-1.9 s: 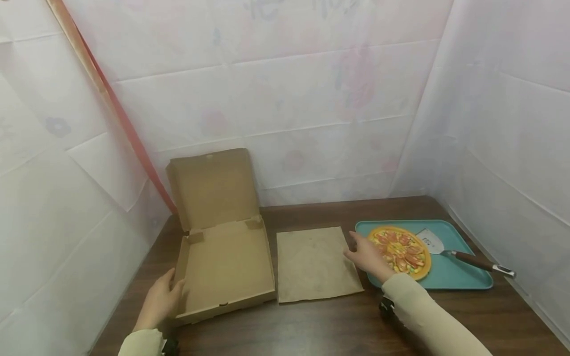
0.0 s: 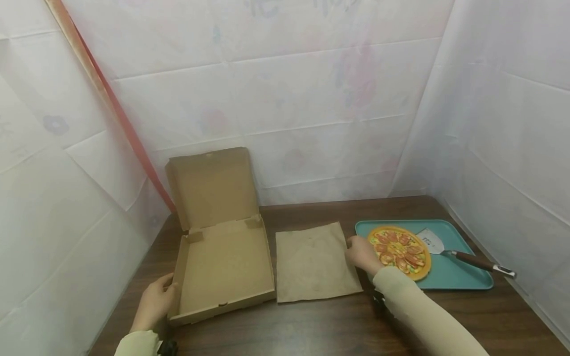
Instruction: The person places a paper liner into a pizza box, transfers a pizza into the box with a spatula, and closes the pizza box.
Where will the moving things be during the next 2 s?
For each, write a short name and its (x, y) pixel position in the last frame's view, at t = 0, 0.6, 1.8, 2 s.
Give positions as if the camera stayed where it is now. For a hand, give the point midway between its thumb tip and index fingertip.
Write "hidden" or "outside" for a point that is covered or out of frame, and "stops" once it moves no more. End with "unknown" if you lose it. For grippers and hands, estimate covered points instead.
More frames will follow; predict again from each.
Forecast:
brown paper liner: (314, 262) (317, 261) (317, 241) (311, 240)
right hand: (342, 252) (344, 251) (343, 229) (337, 228)

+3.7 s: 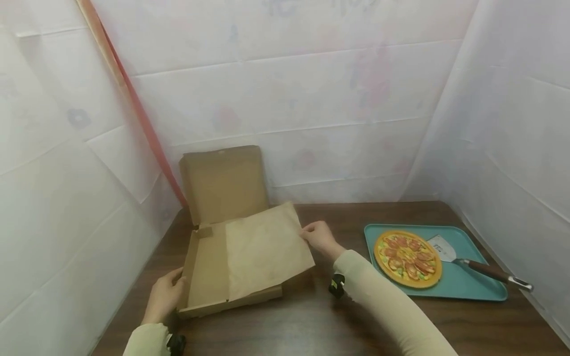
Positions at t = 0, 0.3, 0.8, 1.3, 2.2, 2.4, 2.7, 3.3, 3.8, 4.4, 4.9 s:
brown paper liner: (265, 252) (261, 254) (258, 253) (249, 253) (236, 259) (234, 259) (232, 260) (230, 261) stops
right hand: (293, 236) (289, 237) (285, 237) (275, 240) (264, 249) (262, 248) (261, 250) (263, 251) (260, 252) (257, 252) (256, 245)

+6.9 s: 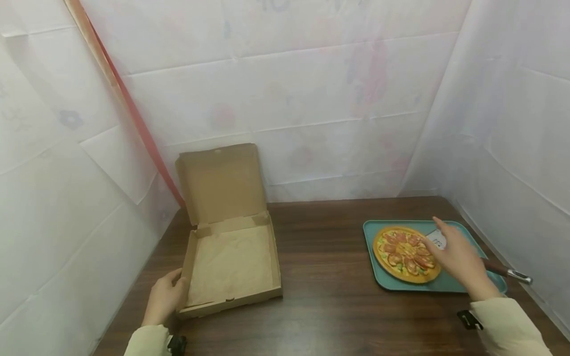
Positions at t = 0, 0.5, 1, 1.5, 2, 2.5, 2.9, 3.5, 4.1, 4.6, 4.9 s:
metal spatula with wooden handle: (490, 267) (490, 267) (472, 258) (472, 258) (474, 258) (474, 260) (474, 260) (472, 258) stops
left hand: (172, 274) (173, 274) (172, 274) (172, 274) (173, 272) (182, 256) (229, 237) (301, 235) (351, 255) (363, 257) (369, 264)
right hand: (421, 229) (456, 244) (472, 258) (475, 263) (477, 268) stops

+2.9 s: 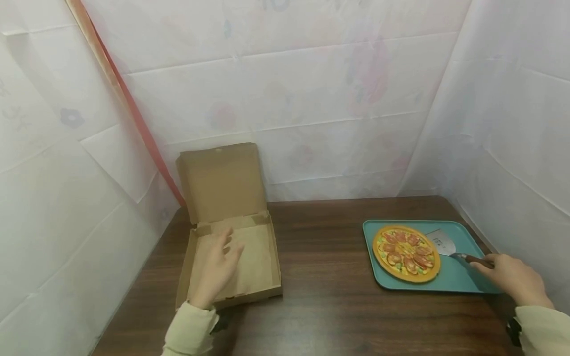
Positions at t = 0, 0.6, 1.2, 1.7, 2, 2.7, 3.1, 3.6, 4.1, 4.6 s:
metal spatula with wooden handle: (470, 259) (469, 257) (467, 256) (466, 256) (466, 256) (467, 257) (479, 255) (486, 260) (494, 265) (502, 271)
left hand: (229, 236) (301, 234) (350, 254) (362, 256) (368, 263) stops
right hand: (472, 267) (471, 268) (471, 267) (472, 266) (472, 268) (473, 268) (488, 267) unknown

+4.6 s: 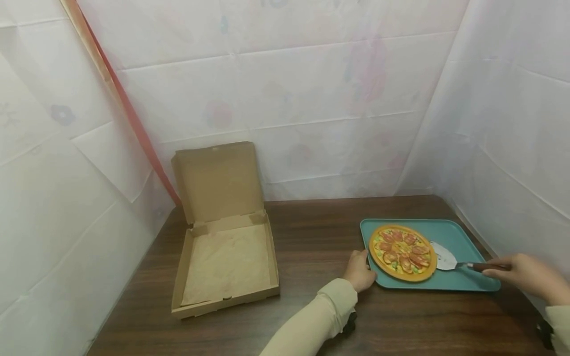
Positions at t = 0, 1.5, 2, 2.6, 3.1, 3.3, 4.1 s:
metal spatula with wooden handle: (477, 266) (448, 262) stops
left hand: (365, 262) (368, 263) (368, 263) (368, 263) (368, 263) (367, 264) (371, 280)
right hand: (480, 272) (447, 264) stops

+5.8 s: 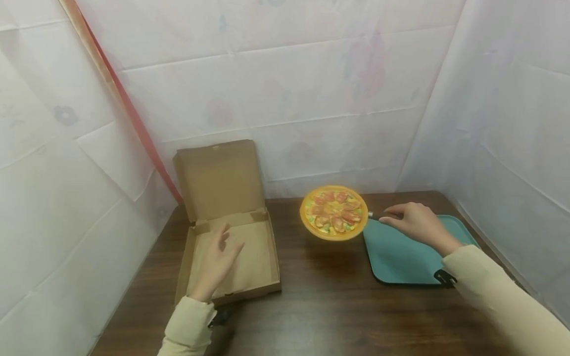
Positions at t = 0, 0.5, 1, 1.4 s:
left hand: (228, 232) (210, 230) (229, 232) (241, 231)

